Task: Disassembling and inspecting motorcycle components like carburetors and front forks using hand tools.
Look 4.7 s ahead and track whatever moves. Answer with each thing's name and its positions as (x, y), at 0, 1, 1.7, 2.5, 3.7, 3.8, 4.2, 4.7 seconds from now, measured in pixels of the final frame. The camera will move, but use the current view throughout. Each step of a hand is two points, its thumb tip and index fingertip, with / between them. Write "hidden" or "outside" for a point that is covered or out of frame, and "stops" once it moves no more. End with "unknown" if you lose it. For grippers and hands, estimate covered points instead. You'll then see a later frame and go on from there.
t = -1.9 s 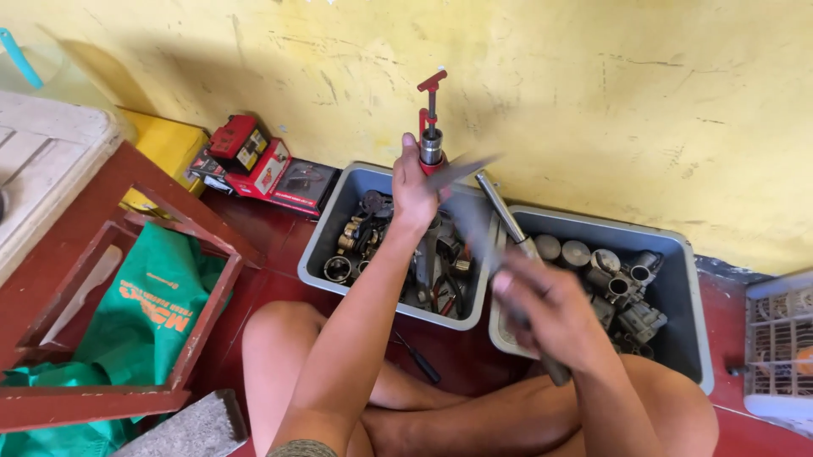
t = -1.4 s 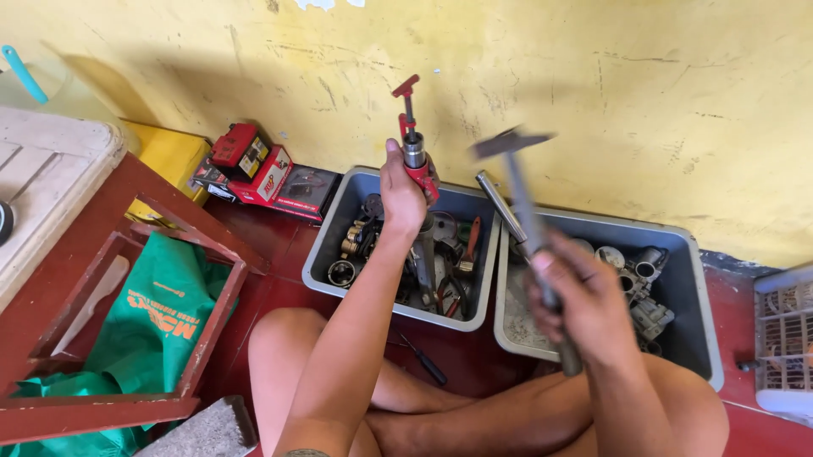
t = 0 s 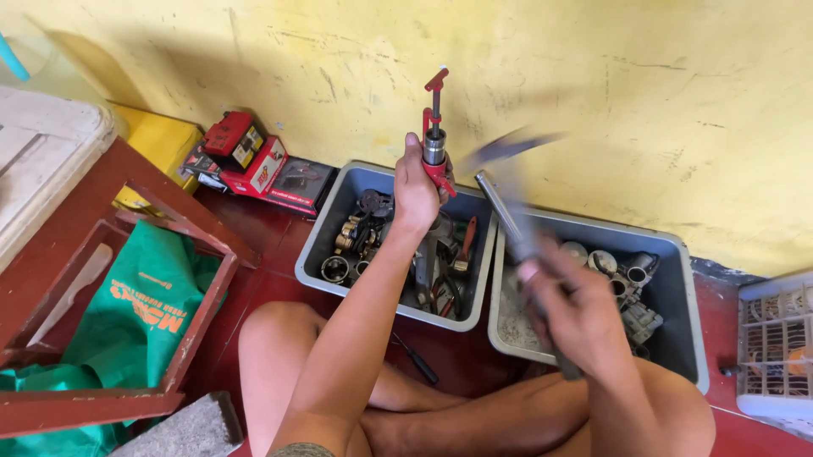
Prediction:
cross-peen hammer: (518, 222) (512, 221) (540, 217) (463, 282) (463, 246) (463, 247) (573, 212) (568, 179)
motorcycle front fork leg: (433, 152) (432, 150) (431, 151) (428, 247) (420, 226) (422, 228) (439, 214) (467, 225)
red fork clamp tool: (433, 122) (431, 121) (427, 124) (417, 121) (383, 226) (379, 241) stops
left hand: (402, 137)/(444, 166) (402, 138)/(442, 165) (402, 146)/(443, 167) (400, 140)/(435, 149) (410, 216)/(396, 217) (401, 206)/(395, 209) (461, 216)/(448, 220) (481, 233)/(469, 221)
right hand: (544, 264)/(537, 233) (525, 281)/(539, 239) (538, 268)/(548, 243) (472, 300)/(476, 283) (428, 254)/(445, 249) (429, 255)/(445, 249) (558, 222)/(560, 203) (572, 238)/(576, 167)

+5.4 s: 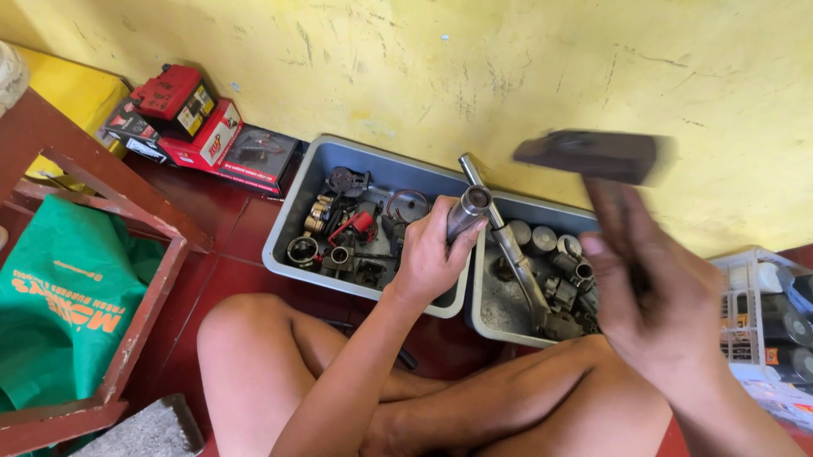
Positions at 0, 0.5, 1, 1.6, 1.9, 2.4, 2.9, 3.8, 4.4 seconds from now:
cross-peen hammer: (607, 201) (627, 177) (561, 198) (553, 214) (794, 157) (796, 133) (790, 281) (651, 156) outside
right hand: (592, 250)/(602, 186) (599, 246)/(607, 172) (582, 258)/(581, 192) (601, 258)/(596, 217) (742, 209)/(741, 156) (756, 215)/(717, 185) outside/(781, 168) (657, 221)/(647, 171) (782, 189)/(747, 154)

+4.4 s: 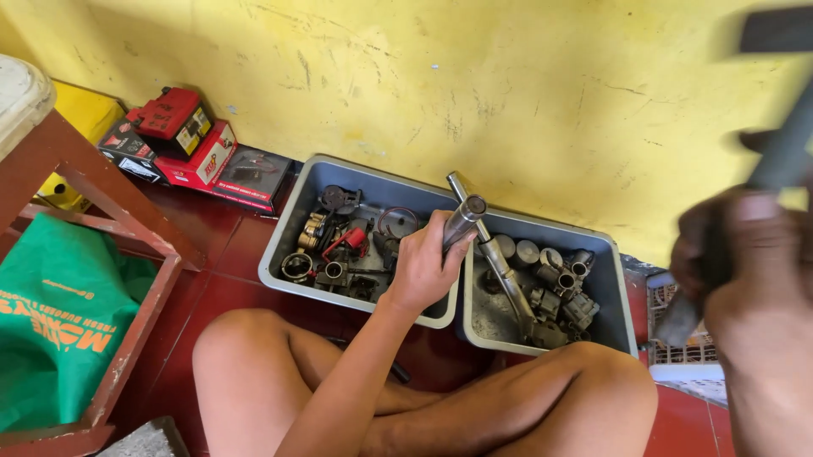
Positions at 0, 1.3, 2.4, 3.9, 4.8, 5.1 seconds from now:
cross-peen hammer: (781, 159) (520, 227) (532, 245) (425, 225) stops
motorcycle front fork leg: (462, 221) (444, 206) (466, 207) (378, 226) (444, 270) (458, 282)
red-handled screwdriver: hidden hidden hidden hidden (576, 277) (543, 284)
left hand: (470, 237)/(458, 224) (457, 221)/(444, 214) (477, 226)/(461, 213) (396, 231)/(402, 223) (459, 290)/(461, 248) (471, 301)/(475, 260)
right hand: (737, 201)/(707, 171) (537, 266)/(529, 242) (533, 282)/(533, 257) (418, 315)/(424, 313) (557, 292)/(546, 260) (550, 277)/(529, 259)

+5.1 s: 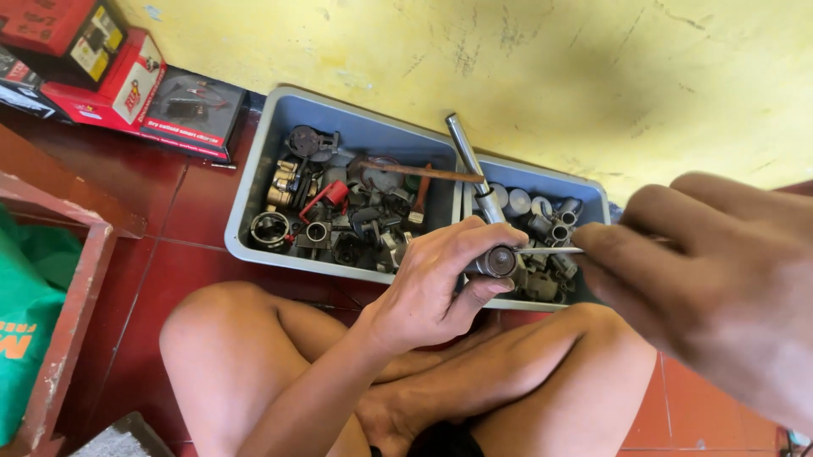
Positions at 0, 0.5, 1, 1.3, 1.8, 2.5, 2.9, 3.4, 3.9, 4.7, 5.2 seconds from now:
motorcycle front fork leg: (493, 261) (365, 236) (222, 306) (292, 271) (421, 300) (515, 146) (488, 158) (476, 145) (460, 153) (481, 186) (443, 180)
red-handled screwdriver: (578, 250) (441, 249) (400, 243) (406, 255) hidden hidden hidden hidden hidden hidden hidden
black-handled screwdriver: (389, 321) (389, 321) (389, 321) (383, 316) (481, 382) hidden hidden hidden hidden hidden hidden
clear tester screwdriver with red cap: hidden hidden hidden hidden hidden hidden hidden hidden (630, 310) (627, 130) (584, 131)
left hand: (508, 283)/(516, 236) (236, 314)/(267, 247) (293, 213)/(281, 211) (224, 416)/(221, 393) (447, 313)/(449, 294) (520, 161)/(525, 137) (500, 164)/(505, 157) (482, 157)/(490, 151) (484, 162)/(492, 136) (512, 190)/(507, 174) (475, 182)/(469, 166)
right hand: (615, 258)/(591, 237) (452, 250)/(451, 237) (398, 278)/(397, 274) (388, 330)/(384, 311) (495, 399)/(479, 365) (446, 286)/(436, 273) (358, 299)/(359, 273) (339, 310)/(351, 305) (622, 351)/(608, 319) (561, 162)/(591, 135) (546, 157)/(561, 136)

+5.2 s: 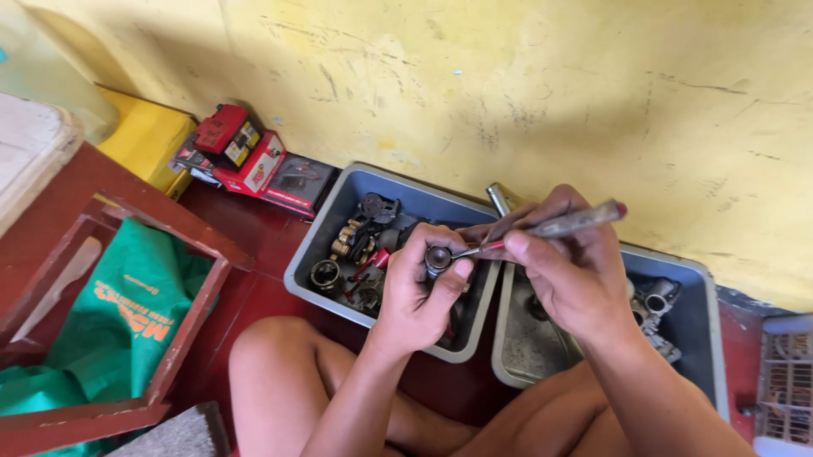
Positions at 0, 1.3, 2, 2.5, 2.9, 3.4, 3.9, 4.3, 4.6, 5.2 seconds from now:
cross-peen hammer: (473, 234) (473, 234) (461, 255) (465, 203) (713, 160) (615, 70) (618, 89) (696, 60) (627, 83) (625, 82)
motorcycle front fork leg: (437, 261) (479, 278) (448, 315) (443, 296) (448, 290) (443, 298) stops
clear tester screwdriver with red cap: (553, 228) (451, 178) (435, 167) (417, 157) (429, 149) (450, 166) (453, 169) (451, 168) (454, 168) (444, 165)
left hand: (467, 266)/(461, 252) (501, 288)/(510, 267) (444, 233)/(467, 253) (437, 227)/(456, 252) (443, 225)/(454, 243) (450, 233)/(458, 249) stops
right hand: (518, 248)/(531, 232) (476, 233)/(472, 225) (477, 241)/(481, 231) (502, 233)/(500, 217) (692, 222)/(693, 177) (736, 148)/(728, 91) (733, 141)/(732, 77) (762, 148)/(720, 90) (741, 146)/(744, 73) (737, 149)/(753, 73)

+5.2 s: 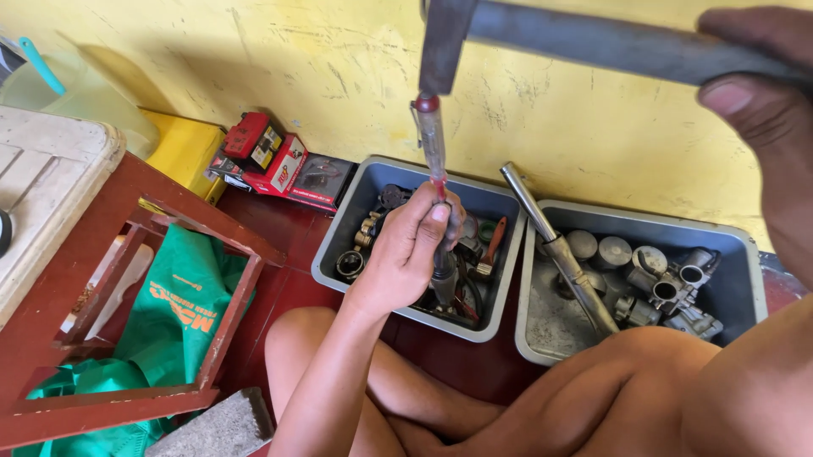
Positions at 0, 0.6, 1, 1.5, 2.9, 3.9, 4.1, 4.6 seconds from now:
cross-peen hammer: (584, 38) (500, 220) (408, 210) (408, 210) (408, 210) (408, 210) (408, 210) (376, 191)
motorcycle front fork leg: (443, 272) (445, 269) (467, 242) (468, 267) (475, 276) (463, 262) (466, 264) (453, 283)
clear tester screwdriver with red cap: (433, 143) (401, 142) (485, 175) (541, 175) (557, 235) (455, 154) (469, 131) (396, 164)
left hand: (444, 208)/(453, 224) (424, 207)/(447, 231) (476, 243)/(485, 221) (495, 275)/(481, 251) (496, 291)/(490, 262) (461, 206)/(478, 204) (463, 188)/(480, 183) (420, 196)/(440, 226)
right hand: (715, 88)/(724, 9) (530, 208)/(521, 195) (471, 199)/(475, 164) (535, 187)/(542, 157) (571, 257)/(570, 198) (453, 182)/(441, 156) (458, 128)/(448, 95) (426, 248)/(415, 218)

